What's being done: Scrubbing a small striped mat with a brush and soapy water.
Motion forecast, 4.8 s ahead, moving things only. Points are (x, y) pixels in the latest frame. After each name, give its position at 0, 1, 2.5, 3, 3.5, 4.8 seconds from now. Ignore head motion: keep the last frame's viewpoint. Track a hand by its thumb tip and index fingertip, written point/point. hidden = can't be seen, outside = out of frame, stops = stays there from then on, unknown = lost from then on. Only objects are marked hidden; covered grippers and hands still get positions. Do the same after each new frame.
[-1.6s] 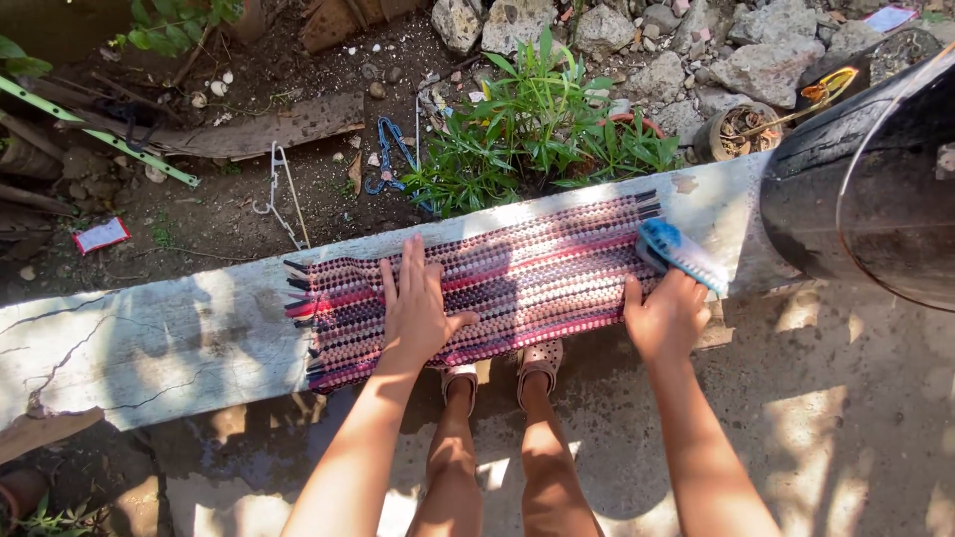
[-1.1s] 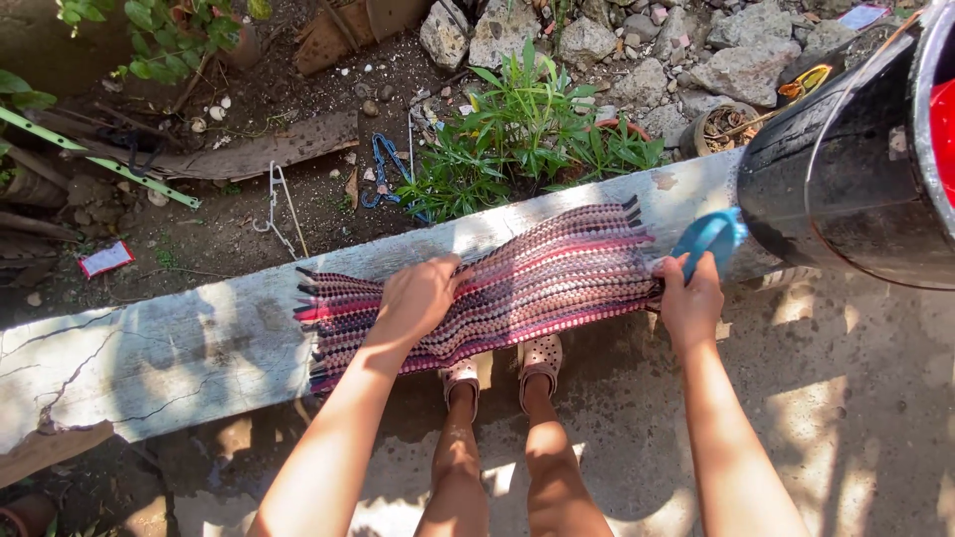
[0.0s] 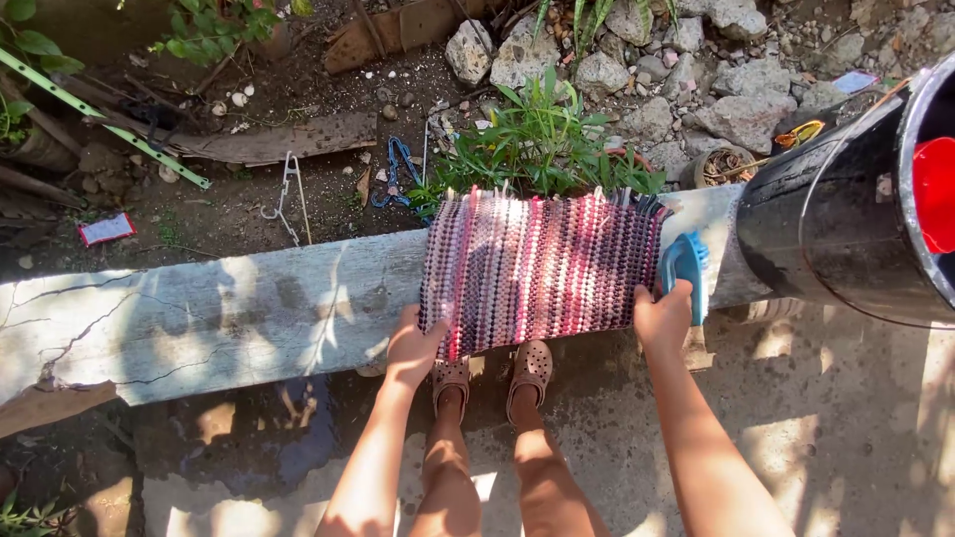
small striped woven mat: (540, 268) (507, 291) (515, 283) (515, 283) (517, 294) (531, 279)
blue scrub brush: (685, 274) (613, 254) (638, 215) (621, 240) (672, 337) (726, 252)
left hand: (447, 318)/(418, 306) (440, 326)/(416, 333) (434, 289)/(412, 256) (438, 291)/(417, 259) (435, 308)/(394, 282) (423, 288)/(420, 269)
right hand: (640, 281)/(664, 281) (601, 282)/(621, 279) (595, 221)/(634, 203) (597, 253)/(636, 226) (670, 341)/(668, 324) (692, 255)/(695, 260)

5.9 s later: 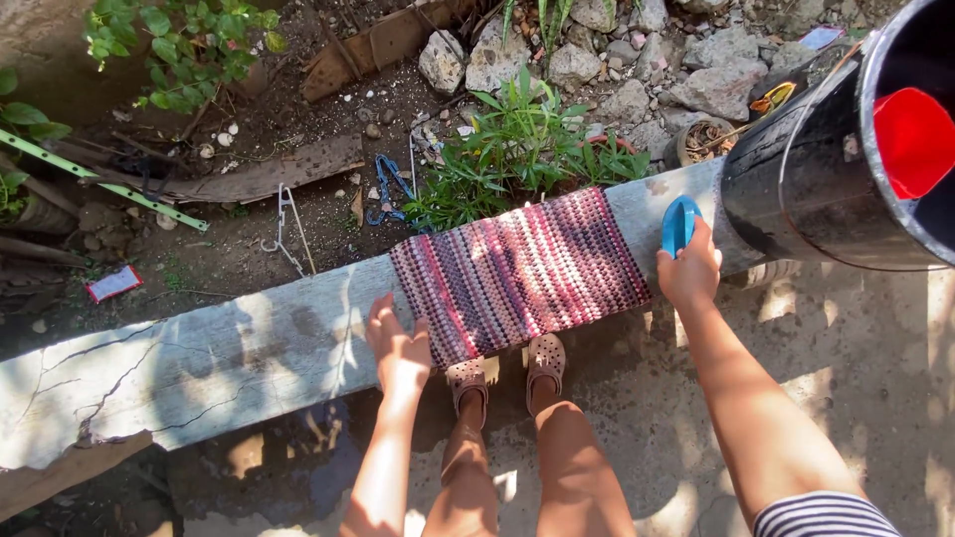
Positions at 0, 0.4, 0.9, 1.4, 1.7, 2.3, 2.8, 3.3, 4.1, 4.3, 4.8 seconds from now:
blue scrub brush: (680, 228) (649, 225) stops
red plastic water scoop: (913, 142) (913, 142) (827, 155) (799, 200) (794, 203) outside (709, 226) (584, 286) (683, 283) (671, 284) (601, 289)
left hand: (423, 321)/(387, 297) (432, 340)/(406, 321) (478, 407)/(457, 399) (494, 402)/(470, 395) (503, 403)/(478, 397) (539, 328)/(516, 321) (488, 250)/(489, 236) (472, 257)/(484, 250) (574, 252)/(581, 248) (560, 254)/(570, 252) (485, 269)/(496, 263)
right hand: (658, 251)/(694, 215) (772, 206)/(766, 179) (820, 180)/(803, 176) (808, 213)/(792, 218) (794, 217)/(774, 216) outside (815, 237)/(724, 264) (612, 309)/(571, 324) (668, 300)/(661, 312) (645, 303)/(647, 311) (571, 327)/(568, 330)

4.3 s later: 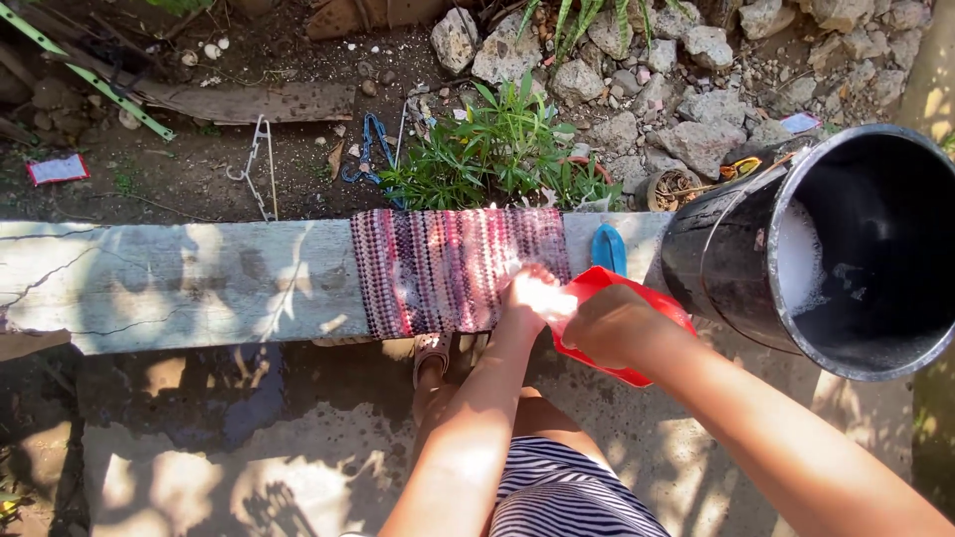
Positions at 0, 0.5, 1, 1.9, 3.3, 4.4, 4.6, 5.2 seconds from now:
blue scrub brush: (609, 254) (609, 254) (610, 245) (612, 229) (572, 206) (547, 190) (451, 216) (392, 242)
red plastic water scoop: (619, 325) (555, 313) (602, 271) (803, 214) hidden hidden hidden hidden
left hand: (529, 267)/(538, 267) (453, 265)/(465, 261) (441, 256)/(452, 254) (446, 263)/(433, 223) (399, 273)/(381, 228) (390, 292)/(367, 217) stops
right hand: (589, 339)/(589, 347) (516, 344)/(512, 346) (599, 285)/(583, 264) (583, 249)/(627, 213) (535, 222)/(570, 201) (504, 208)/(537, 191) (423, 228)/(453, 212) (392, 244)/(415, 212)

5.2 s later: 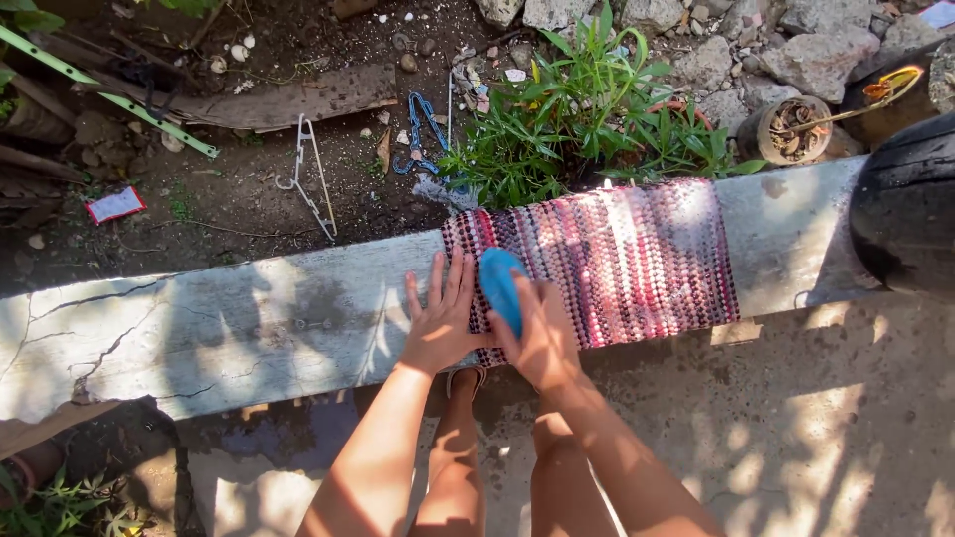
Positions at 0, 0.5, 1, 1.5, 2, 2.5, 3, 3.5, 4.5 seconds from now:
small striped woven mat: (591, 268) (591, 268) (591, 268) (591, 268) (591, 268) (591, 268) (595, 265) (611, 275) (611, 276)
blue scrub brush: (503, 289) (498, 299) (570, 258) (700, 240) (759, 272) (663, 256) (695, 231) (731, 299) (551, 285)
left hand: (505, 347)/(464, 257) (502, 347)/(465, 254) (506, 348)/(468, 256) (509, 344)/(469, 254) (510, 342)/(469, 254) (510, 342)/(471, 253) (538, 277)/(466, 256) (518, 305)/(480, 290) (526, 357)/(491, 270)
right hand: (510, 297)/(535, 253) (498, 312)/(521, 264) (555, 279)/(592, 243) (658, 260)/(702, 234) (715, 284)/(760, 260) (634, 282)/(660, 250) (671, 242)/(688, 235) (717, 307)/(725, 293) (561, 304)/(593, 259)

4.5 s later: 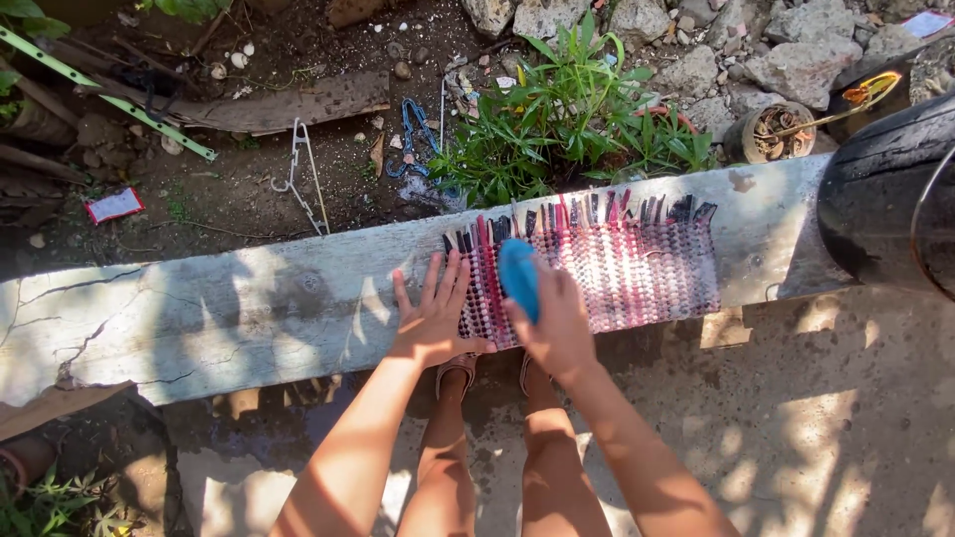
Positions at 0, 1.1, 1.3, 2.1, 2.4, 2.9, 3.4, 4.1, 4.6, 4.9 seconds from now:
small striped woven mat: (585, 274) (585, 274) (585, 274) (585, 274) (585, 274) (585, 274) (585, 274) (585, 274) (583, 279) (570, 294)
blue scrub brush: (519, 279) (501, 333) (499, 265) (456, 275) (470, 265) (467, 206) (652, 218) (709, 276) (668, 305) (703, 305)
left hand: (495, 351)/(463, 265) (490, 346)/(439, 277) (488, 347)/(441, 286) (487, 348)/(424, 284) (483, 346)/(420, 285) (484, 346)/(452, 249) (484, 352)/(457, 240) (495, 348)/(458, 252) (504, 326)/(487, 320) (482, 320)/(470, 314)
right hand: (528, 297)/(560, 253) (510, 350)/(503, 301) (504, 304)/(489, 260) (464, 300)/(458, 250) (468, 296)/(459, 249) (453, 237)/(481, 195) (617, 240)/(660, 206) (686, 276)/(704, 277) (654, 312)/(672, 294) (680, 311)/(685, 306)

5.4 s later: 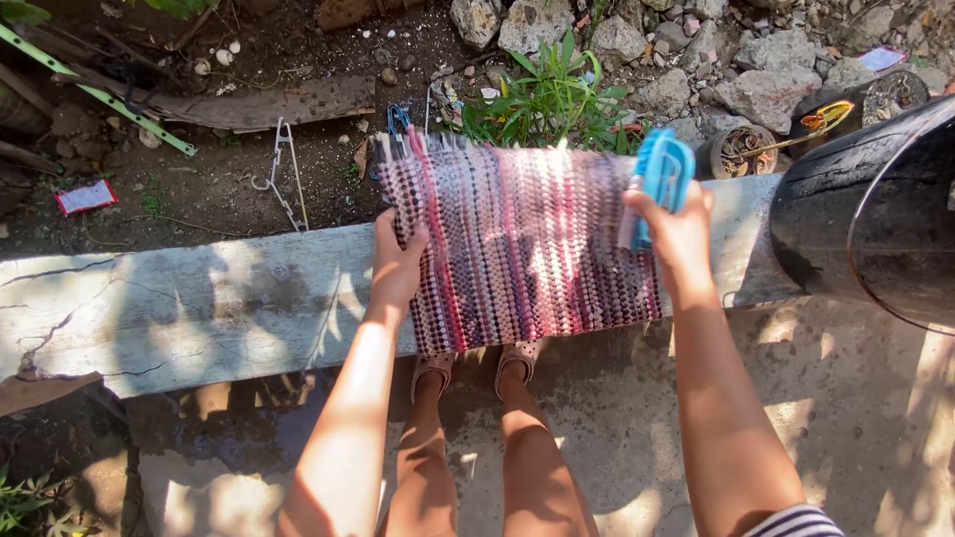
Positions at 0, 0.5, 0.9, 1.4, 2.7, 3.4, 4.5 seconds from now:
small striped woven mat: (522, 243) (528, 268) stops
blue scrub brush: (657, 185) (418, 256) (631, 207) (622, 221) (716, 255) stops
red plastic water scoop: hidden hidden hidden hidden outside outside (853, 221)
left hand: (421, 231)/(409, 218) (426, 291)/(409, 251) (427, 291)/(408, 253) (428, 293)/(413, 255) (592, 258)/(571, 208) (617, 325)/(627, 278) (597, 303)/(598, 287)
right hand: (632, 199)/(659, 187) (423, 282)/(439, 228) (605, 226)/(652, 192) (586, 244)/(628, 213) (718, 254)/(789, 224) outside (768, 247)/(759, 242)

